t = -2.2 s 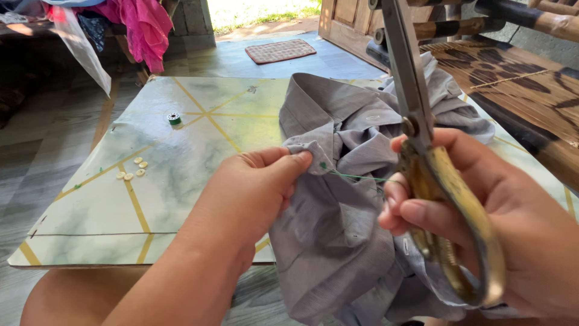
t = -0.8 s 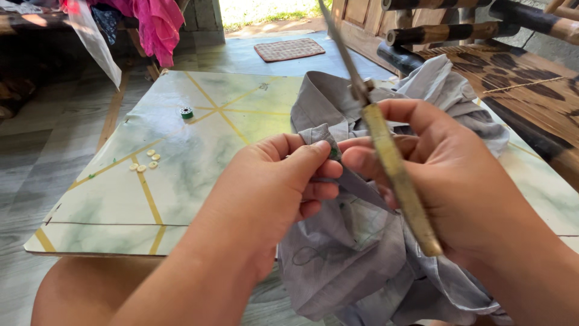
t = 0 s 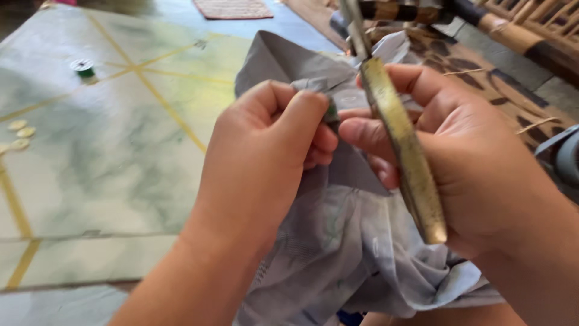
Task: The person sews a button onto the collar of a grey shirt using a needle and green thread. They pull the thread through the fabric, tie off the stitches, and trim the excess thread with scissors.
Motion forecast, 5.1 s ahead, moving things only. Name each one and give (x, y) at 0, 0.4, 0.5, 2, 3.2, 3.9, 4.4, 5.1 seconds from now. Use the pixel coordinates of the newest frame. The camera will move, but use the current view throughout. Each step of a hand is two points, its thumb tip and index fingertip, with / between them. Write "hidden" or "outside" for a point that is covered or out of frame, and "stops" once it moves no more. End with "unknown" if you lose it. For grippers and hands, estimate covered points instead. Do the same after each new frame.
brass-handled scissors: (385, 100) (381, 124) (384, 118) (430, 153) (419, 203) (407, 201) (404, 195) (401, 189)
grey shirt: (353, 199) (358, 203) (360, 199) (368, 185) (369, 195) (362, 196) stops
needle with green thread: hidden hidden hidden (359, 225) (329, 232) stops
left hand: (319, 95)/(322, 114) (335, 126)/(332, 141) (338, 111)/(335, 129) (289, 140)/(310, 149) (260, 122)/(275, 135) (276, 114)/(298, 133) (276, 111)/(291, 119) (273, 116)/(289, 127)
right hand: (362, 128)/(365, 79) (366, 153)/(365, 120) (368, 147)/(365, 126) (393, 194)/(406, 140) (479, 181)/(390, 230) (466, 177)/(384, 227) (464, 172)/(376, 227) (452, 181)/(385, 219)

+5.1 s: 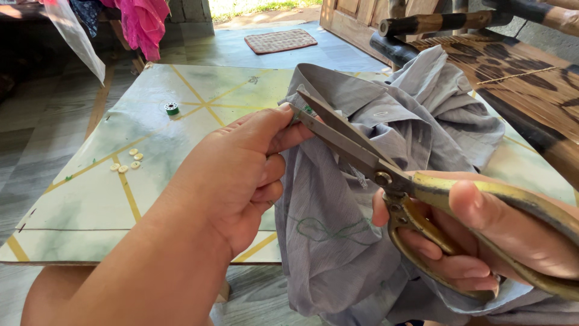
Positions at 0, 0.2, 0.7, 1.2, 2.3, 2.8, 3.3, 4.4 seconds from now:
brass-handled scissors: (409, 188) (404, 185) (396, 188) (436, 162) (503, 174) stops
grey shirt: (366, 192) (364, 191) (358, 188) (378, 181) (399, 197) stops
needle with green thread: (333, 232) (333, 231) (330, 231) (335, 226) (340, 231) (349, 227) (364, 202) (361, 133)
left hand: (277, 115)/(293, 126) (282, 110)/(297, 121) (279, 110)/(295, 121) (283, 99)/(292, 109) (293, 53)/(350, 89) (308, 67)/(355, 122) (361, 138)/(365, 138) (330, 134)/(343, 103)
right hand: (463, 180)/(393, 220) (463, 167)/(393, 223) (447, 166)/(385, 231) (490, 158)/(398, 194) (389, 90)/(383, 65) (359, 139)/(360, 130) (400, 135)/(395, 144) (444, 106)/(431, 118)

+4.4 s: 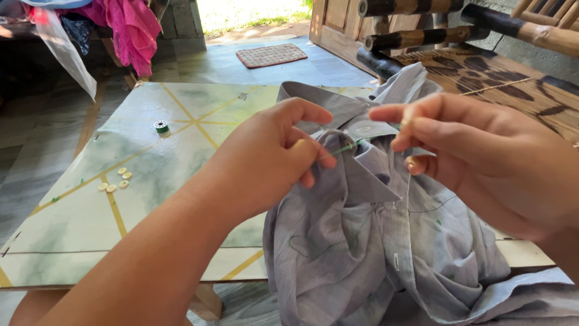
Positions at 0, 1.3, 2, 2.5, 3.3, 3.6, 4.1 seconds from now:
needle with green thread: (348, 149) (343, 213) (337, 249) (345, 254) (341, 253) (338, 253) (339, 259)
left hand: (319, 150)/(331, 121) (354, 147)/(350, 164) (312, 89)/(317, 102) (368, 126)/(373, 132) (330, 170)/(342, 155) (318, 176)/(332, 159) (323, 168)/(332, 164)
right hand: (426, 124)/(414, 135) (416, 102)/(405, 126) (445, 101)/(444, 111) (389, 107)/(363, 108) (379, 86)/(384, 99) (357, 90)/(368, 102) (371, 77)/(383, 87)

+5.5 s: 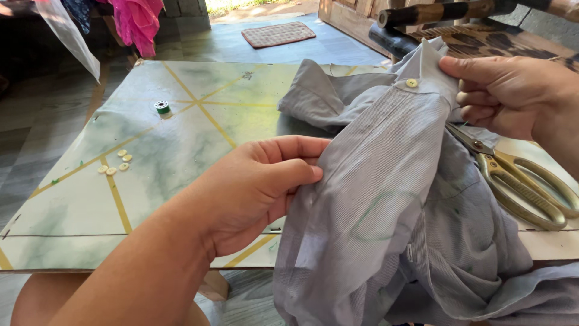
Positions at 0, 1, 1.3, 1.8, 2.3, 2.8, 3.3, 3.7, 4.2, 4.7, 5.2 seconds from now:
grey shirt: (403, 186) (386, 186) (384, 186) (398, 200) stops
needle with green thread: (385, 213) (353, 204) (342, 201) (341, 234) (373, 114) (351, 192) (357, 156) (370, 154) (374, 148) (397, 134) (379, 146)
left hand: (317, 171)/(337, 155) (300, 173)/(306, 178) (277, 158)/(283, 171) (378, 108)/(383, 104) (365, 78)/(378, 86) (373, 134)/(369, 150) (352, 116)/(350, 132) (374, 95)/(365, 120) (363, 125)/(357, 142) (391, 117)/(386, 121) (379, 112)/(369, 122)
right hand: (449, 60)/(471, 76) (382, 120)/(388, 127) (432, 81)/(401, 92) (444, 44)/(398, 5) (393, 109)/(370, 68) (390, 113)/(360, 84) (402, 131)/(393, 134) (418, 118)/(411, 115) (396, 126)/(383, 146) (415, 97)/(398, 93) (407, 125)/(393, 132)

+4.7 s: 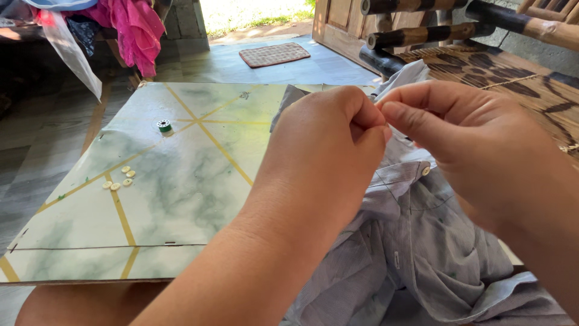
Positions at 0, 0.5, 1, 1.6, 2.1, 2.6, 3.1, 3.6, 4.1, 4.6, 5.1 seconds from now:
brass-handled scissors: (485, 190) (485, 190) (485, 190) (485, 190) (485, 190) (485, 190) (485, 190) (485, 190) (485, 190) (485, 190) (474, 178)
needle with green thread: (384, 145) (368, 156) (379, 155) (383, 153) (383, 141) (376, 152) (366, 160) (361, 168) (381, 134) (395, 132) (403, 129)
left hand: (377, 130)/(373, 133) (365, 125)/(358, 134) (377, 116)/(379, 127) (378, 122)/(385, 133) (373, 106)/(375, 121) (376, 103)/(378, 118) (356, 106)/(359, 120) (340, 111)/(345, 125) (367, 130)/(367, 144) (385, 132)/(383, 139) (395, 122)/(390, 131)
right hand: (398, 111)/(384, 107) (393, 136)/(382, 142) (401, 130)/(388, 137) (397, 138)/(389, 140) (414, 126)/(411, 123) (425, 106)/(454, 97) (440, 97)/(471, 48) (449, 89)/(439, 76) (399, 125)/(392, 128) (470, 139)/(470, 135) (498, 208)/(494, 178)

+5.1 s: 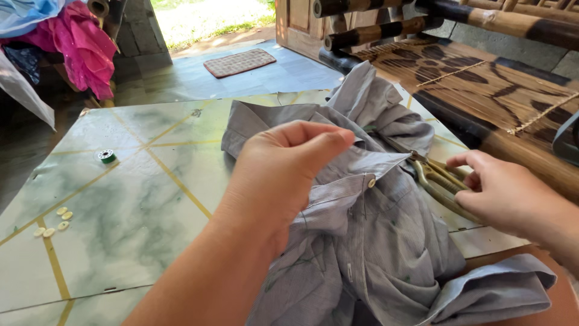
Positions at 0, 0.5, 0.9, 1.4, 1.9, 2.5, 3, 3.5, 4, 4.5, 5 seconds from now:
brass-handled scissors: (436, 177) (404, 164) (296, 209) (316, 190) (329, 188) (442, 153) (442, 168) (443, 200) stops
needle with green thread: (356, 139) (263, 194) (270, 201) (275, 205) (272, 202) (287, 208) (270, 170) (252, 133) (304, 160) (301, 167) (286, 124)
left hand: (347, 134)/(345, 141) (267, 101)/(270, 113) (240, 105)/(251, 111) (257, 108)/(266, 119) (261, 115)/(269, 124) (298, 107)/(303, 117) (268, 51)/(271, 70) (125, 139)/(116, 145) (251, 107)/(254, 106) (297, 127)/(292, 140) (244, 150)/(242, 162)
right hand: (466, 200)/(459, 170) (452, 121)/(390, 157) (371, 159)/(325, 192) (357, 156)/(339, 197) (335, 170)/(352, 211) (439, 168)/(446, 144) (297, 141)/(285, 162) (403, 62)/(382, 55) (379, 84)/(362, 83) (364, 96)/(347, 97) (426, 46)/(411, 29)

